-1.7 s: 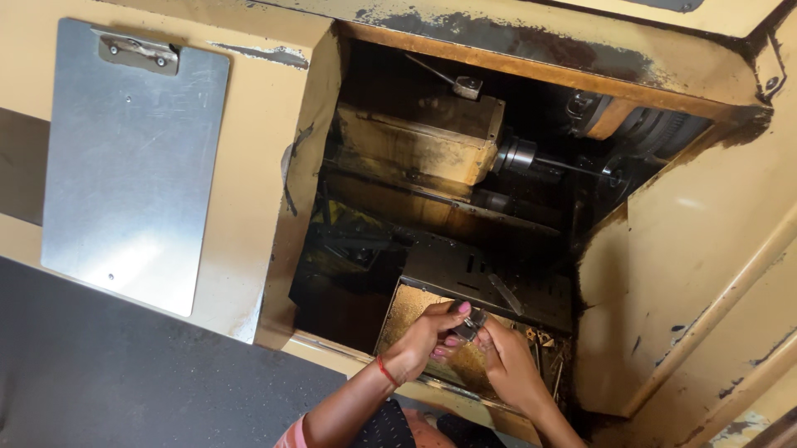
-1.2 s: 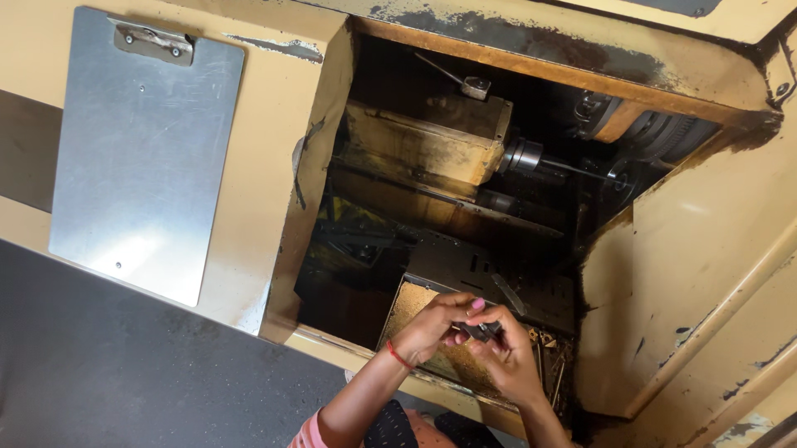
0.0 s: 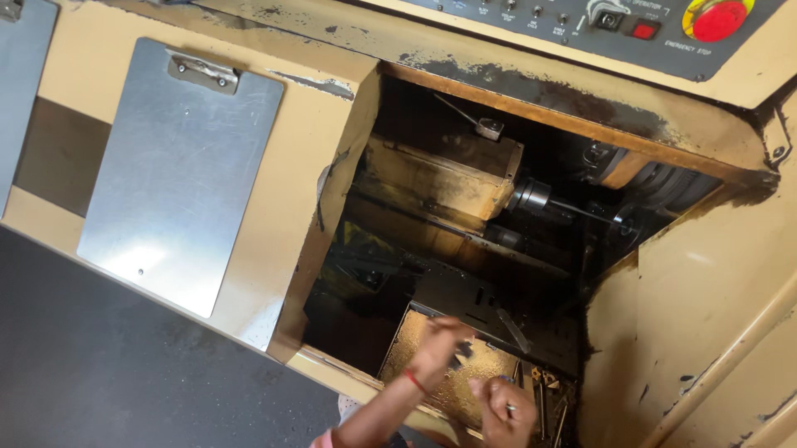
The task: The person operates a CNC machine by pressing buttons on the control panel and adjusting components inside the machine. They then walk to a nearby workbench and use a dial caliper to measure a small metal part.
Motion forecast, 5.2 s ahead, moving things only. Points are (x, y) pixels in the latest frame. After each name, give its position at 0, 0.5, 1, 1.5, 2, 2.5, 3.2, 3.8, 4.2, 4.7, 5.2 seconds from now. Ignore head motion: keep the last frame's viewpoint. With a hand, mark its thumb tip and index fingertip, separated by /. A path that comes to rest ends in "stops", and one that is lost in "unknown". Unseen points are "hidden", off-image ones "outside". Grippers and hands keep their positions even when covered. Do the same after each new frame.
small machined metal pin: (509, 408) (481, 345) (458, 348) (459, 354) (466, 364) (510, 345) (601, 47) outside outside outside outside
grey slotted snap gauge: hidden hidden (445, 343) (452, 348) (472, 355) hidden hidden hidden hidden hidden hidden
left hand: (470, 334)/(472, 339) (449, 319)/(452, 321) (452, 319)/(452, 339) (456, 318)/(459, 335) (476, 326)/(483, 332) (440, 332)/(428, 351) (349, 244)/(363, 218) (336, 148)/(354, 123) (330, 149)/(346, 130) (329, 143)/(349, 122) (327, 151)/(342, 132)
right hand: (478, 382)/(492, 391) (485, 352)/(486, 339) (454, 351)/(447, 350) (452, 344)/(454, 333) (448, 361)/(459, 352) (487, 342)/(503, 329) (578, 16)/(596, 10) outside outside outside unknown

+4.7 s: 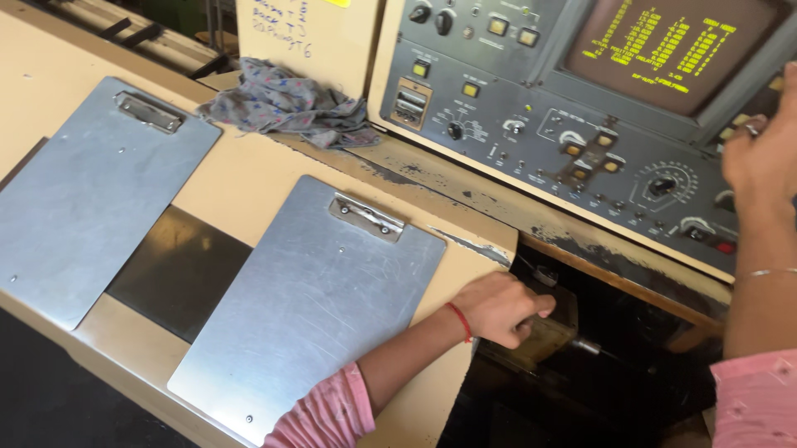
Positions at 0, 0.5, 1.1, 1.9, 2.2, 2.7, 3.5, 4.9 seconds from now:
small machined metal pin: (752, 129) (762, 145) (775, 165) outside outside (765, 159) (783, 224) hidden
left hand: (517, 327)/(538, 312) (517, 335)/(534, 321) (512, 344)/(522, 335) (512, 345)/(519, 337) (513, 345)/(520, 337) (511, 340)/(519, 334) (511, 348)/(518, 341) (506, 344)/(513, 339)

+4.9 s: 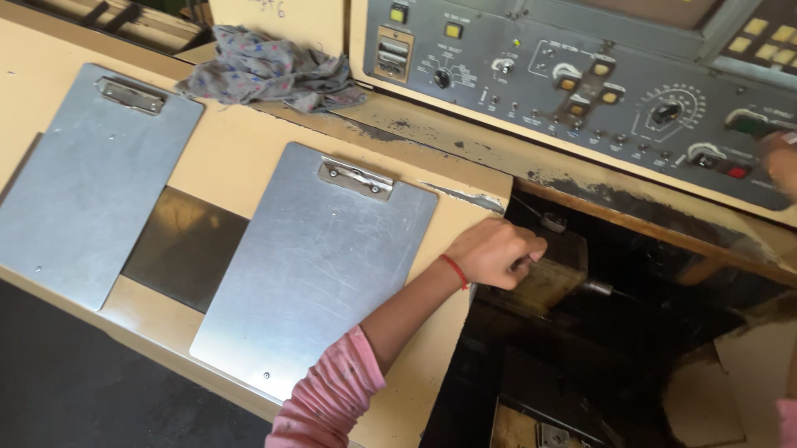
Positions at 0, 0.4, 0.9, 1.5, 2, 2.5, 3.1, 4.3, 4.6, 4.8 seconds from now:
small machined metal pin: hidden (574, 411) outside outside outside outside outside outside outside outside
dark keyhole-notched snap gauge: (557, 438) (557, 438) (557, 438) (541, 439) outside outside outside outside stops
left hand: (517, 265)/(524, 259) (512, 282)/(520, 276) outside (545, 443)/(520, 426) outside outside outside outside outside outside

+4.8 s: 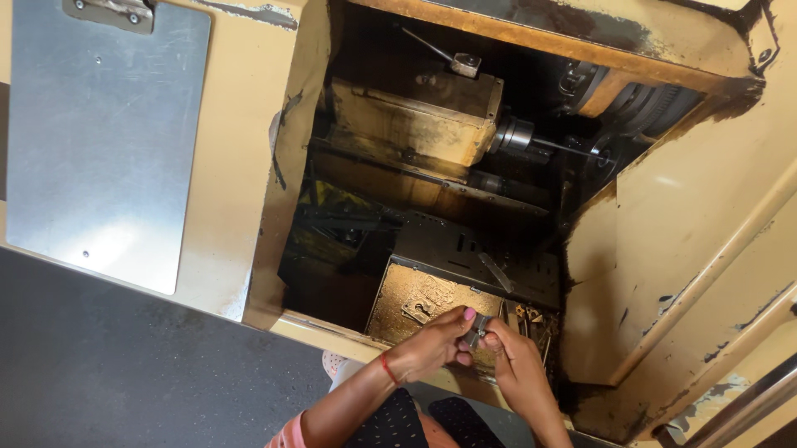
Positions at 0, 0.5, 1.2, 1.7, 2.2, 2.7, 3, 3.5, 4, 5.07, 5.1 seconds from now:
small machined metal pin: (482, 333) (487, 325) (469, 330) (481, 324) (477, 346) (476, 284) outside outside outside outside outside
grey slotted snap gauge: (474, 330) (432, 295) (457, 323) (469, 324) (461, 337) (453, 260) (373, 31) (359, 5) (356, 4) (357, 10) (359, 10)
left hand: (470, 310)/(482, 328) (433, 272)/(441, 284) (459, 303)/(457, 317) (462, 304)/(473, 318) (461, 317)/(464, 330) (454, 235)/(454, 246) (378, 31)/(368, 22) (375, 10)/outside stops
right hand: (491, 335)/(486, 338) (499, 338)/(490, 335) (476, 332)/(476, 337) (495, 326)/(490, 319) (484, 341)/(482, 352) (462, 292)/(470, 292) outside outside outside outside outside

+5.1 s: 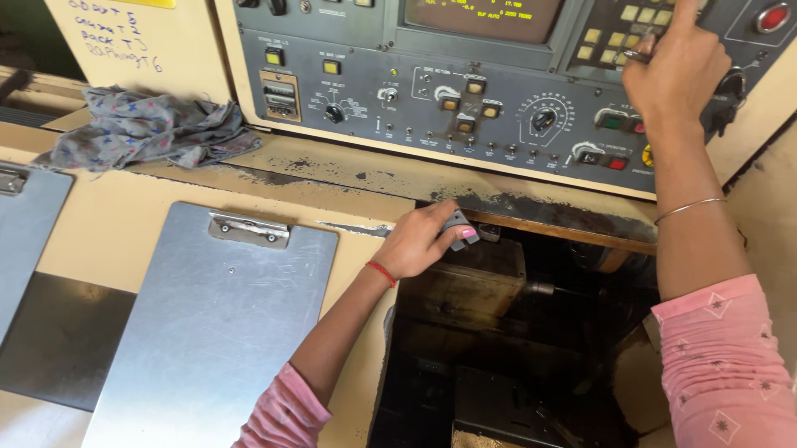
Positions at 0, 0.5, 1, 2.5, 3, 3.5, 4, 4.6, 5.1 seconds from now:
small machined metal pin: (636, 53) (661, 52) (668, 94) (667, 95) (602, 119) (663, 84) (592, 95) (618, 71) (618, 113)
left hand: (469, 229)/(452, 217) (465, 225)/(456, 213) (465, 227)/(460, 207) (474, 222)/(467, 206) (466, 228)/(462, 210) (464, 230)/(458, 214) (469, 226)/(463, 205) (472, 222)/(467, 204) (476, 228)/(465, 212)
right hand: (654, 48)/(678, 4) (647, 70)/(671, 35) (651, 111)/(665, 67) (654, 92)/(659, 78) (607, 98)/(603, 77) (672, 88)/(701, 31) (596, 76)/(629, 36) (608, 58)/(631, 46) (619, 92)/(649, 63)

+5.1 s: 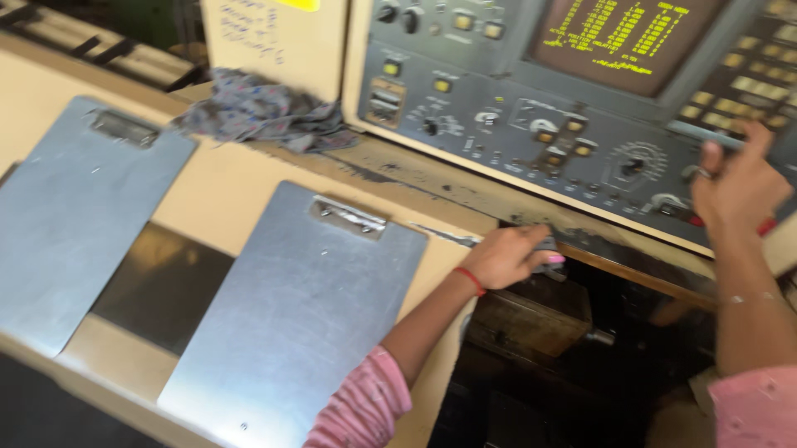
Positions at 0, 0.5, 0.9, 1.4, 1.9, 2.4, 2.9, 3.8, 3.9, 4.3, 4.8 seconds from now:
small machined metal pin: (705, 173) (730, 117) (745, 130) (757, 131) (741, 119) (757, 164) (745, 173) (736, 135) (733, 127) (739, 121) (761, 136)
right hand: (711, 154)/(746, 131) (715, 97)/(776, 53) (739, 113)/(771, 80) (770, 131)/(782, 89) (746, 128)/(779, 81) (764, 167)/(788, 133) (754, 178)/(785, 128) (743, 136)/(776, 89) (742, 130)/(776, 76) (746, 118)/(769, 69) (765, 142)/(786, 95)

